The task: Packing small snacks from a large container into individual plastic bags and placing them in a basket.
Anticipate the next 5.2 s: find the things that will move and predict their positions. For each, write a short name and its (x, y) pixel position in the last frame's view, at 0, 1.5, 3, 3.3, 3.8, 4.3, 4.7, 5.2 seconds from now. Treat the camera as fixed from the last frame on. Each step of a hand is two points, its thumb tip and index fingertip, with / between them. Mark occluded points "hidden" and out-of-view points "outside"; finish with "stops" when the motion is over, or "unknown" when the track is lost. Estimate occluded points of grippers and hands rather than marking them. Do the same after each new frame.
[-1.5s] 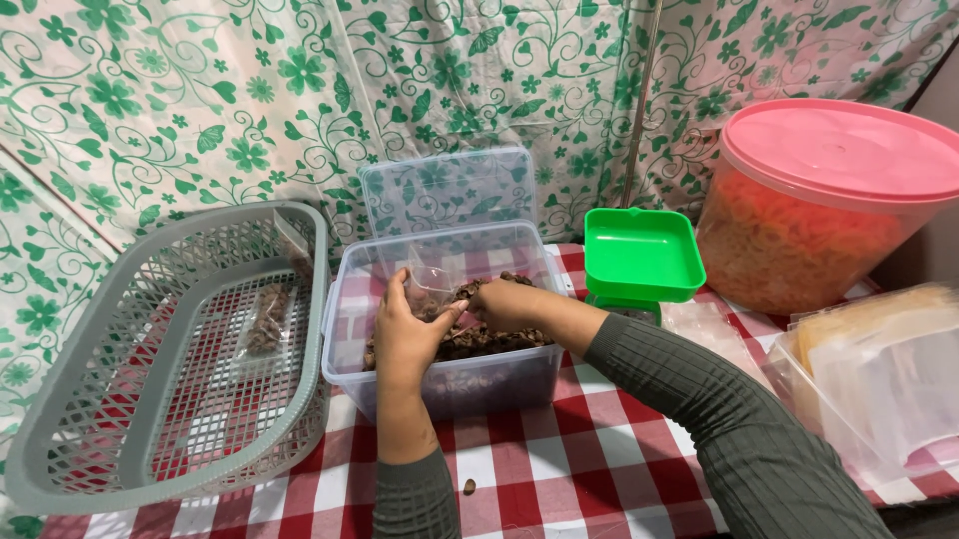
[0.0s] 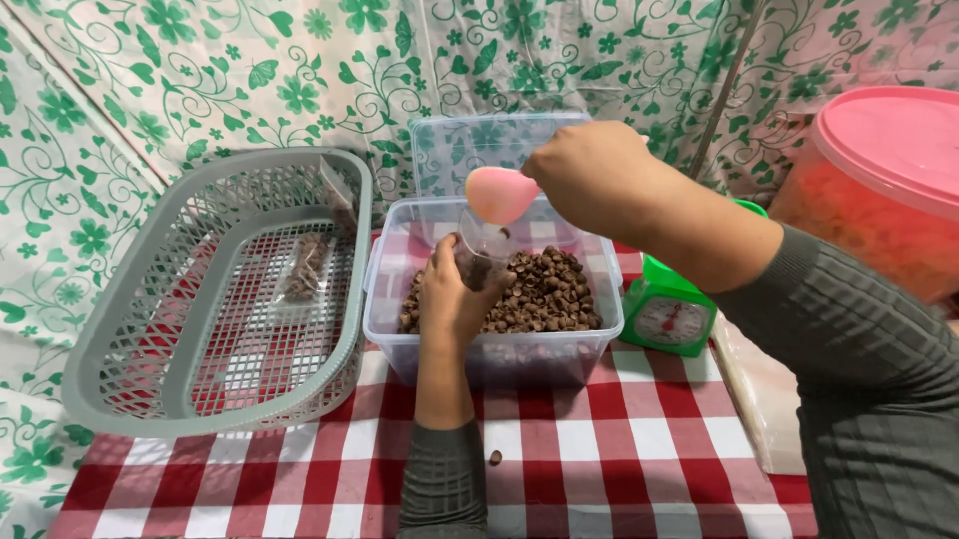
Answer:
pink plastic scoop: (502, 193) hidden (522, 177) (526, 277) (508, 323) (561, 320) stops
clear plastic snack bag: (479, 258) (480, 261) (473, 257) (470, 253) (472, 264) (632, 375) (682, 397) (637, 419)
left hand: (513, 278)/(457, 237) (519, 272)/(458, 234) (510, 269)/(452, 232) (512, 266)/(446, 232) (531, 282)/(452, 224) (669, 458)/(651, 327) (717, 464)/(695, 356) (676, 467)/(643, 381)
right hand: (559, 180)/(561, 192) (513, 306)/(511, 313) (589, 187)/(571, 188) (557, 268)/(552, 269) (531, 323)/(530, 316) (734, 419)/(724, 334) outside outside/(755, 485)

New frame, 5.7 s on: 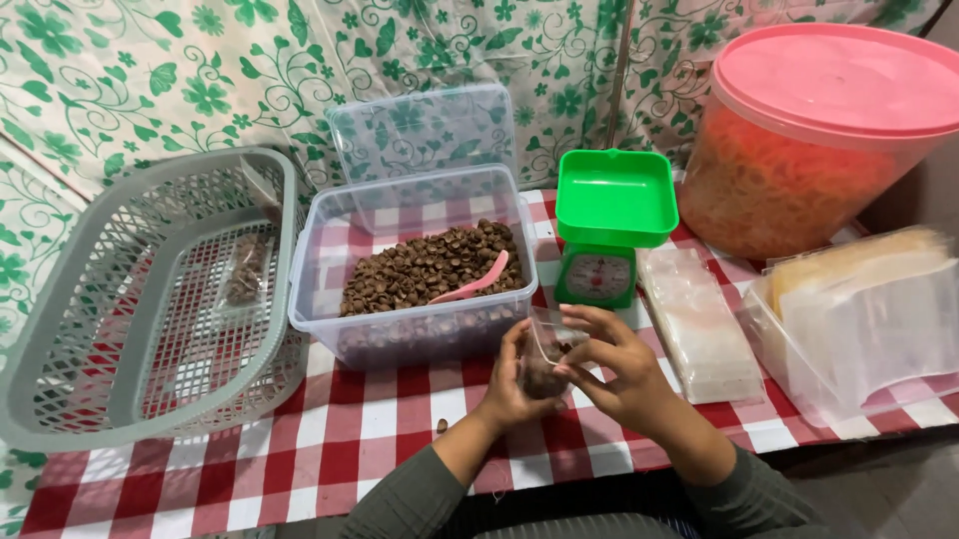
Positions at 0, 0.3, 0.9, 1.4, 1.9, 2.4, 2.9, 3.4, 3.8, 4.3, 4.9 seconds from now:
clear plastic snack bag: (548, 356) (596, 313) (651, 170) (644, 185) (644, 185) (644, 185) (644, 185) (661, 165) (592, 316) (545, 369) (552, 387)
left hand: (567, 414)/(528, 321) (553, 400)/(527, 321) (545, 367)/(536, 325) (549, 366)/(545, 333) (560, 374)/(563, 366) (554, 359)/(551, 377) (551, 355)/(550, 365) (556, 361)/(539, 360) (517, 333)/(521, 339) (546, 352)/(537, 338) (538, 370)/(540, 363)
right hand: (554, 367)/(562, 367) (641, 299)/(643, 303) (708, 137)/(720, 144) (665, 268)/(698, 248) (560, 355)/(544, 349) (553, 359)/(563, 363) (760, 159)/(786, 137) (717, 127)/(722, 135) (636, 261)/(645, 258) (551, 354)/(563, 308) (547, 377)/(553, 338)

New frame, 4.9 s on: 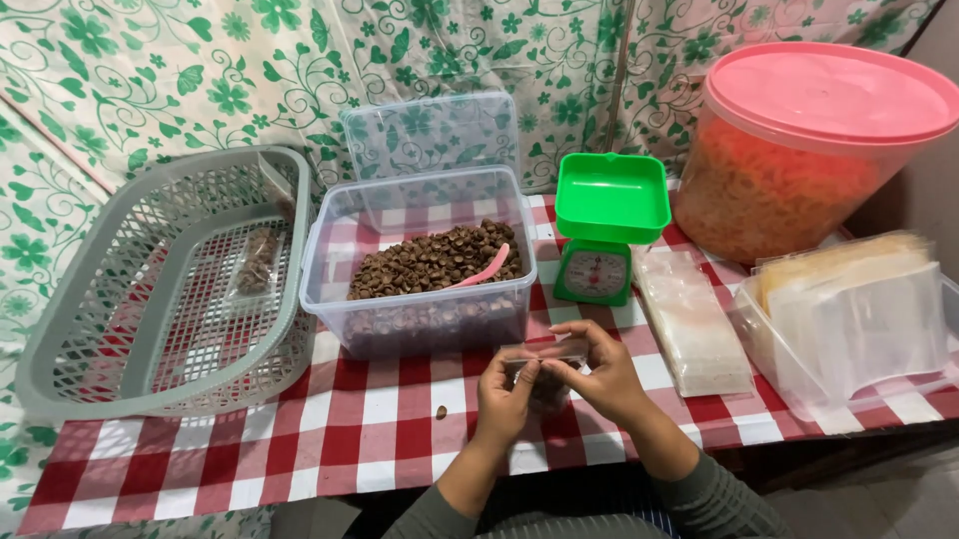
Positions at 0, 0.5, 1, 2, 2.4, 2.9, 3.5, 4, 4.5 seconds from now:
clear plastic snack bag: (547, 377) (548, 384) (546, 387) (544, 392) (547, 390) (538, 395) (531, 399) (499, 429) (392, 486)
left hand: (535, 361)/(536, 355) (535, 370)/(537, 368) (534, 375)/(535, 372) (533, 375)/(535, 373) (535, 373)/(540, 372) (518, 385)/(520, 383) (503, 389)/(515, 382) (462, 394)/(472, 387) (352, 433)/(366, 434)
right hand: (543, 367)/(549, 331) (546, 375)/(559, 346) (544, 378)/(558, 343) (544, 380)/(560, 356) (549, 377)/(564, 351) (557, 383)/(568, 352) (568, 379)/(565, 360) (539, 380)/(540, 350) (420, 462)/(419, 452)

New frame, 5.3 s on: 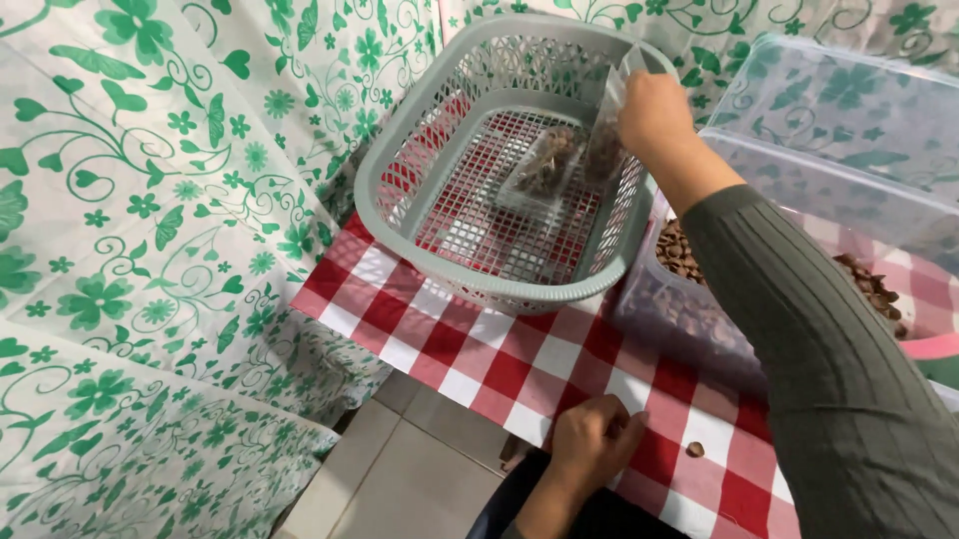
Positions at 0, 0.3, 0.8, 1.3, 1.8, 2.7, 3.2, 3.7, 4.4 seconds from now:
clear plastic snack bag: (607, 129) (600, 150) (619, 104) stops
clear plastic snack bag: (542, 168) (542, 168) (544, 157) (541, 153) (558, 183) (585, 170) (596, 177) (593, 182) (599, 196)
right hand: (636, 110)/(638, 105) (612, 113)/(630, 71) (534, 232)/(480, 186) (529, 223)/(516, 197) (524, 178)/(532, 130) (618, 138)/(606, 128) (627, 140)/(620, 144) (609, 150)/(611, 145) (621, 156)/(613, 169)

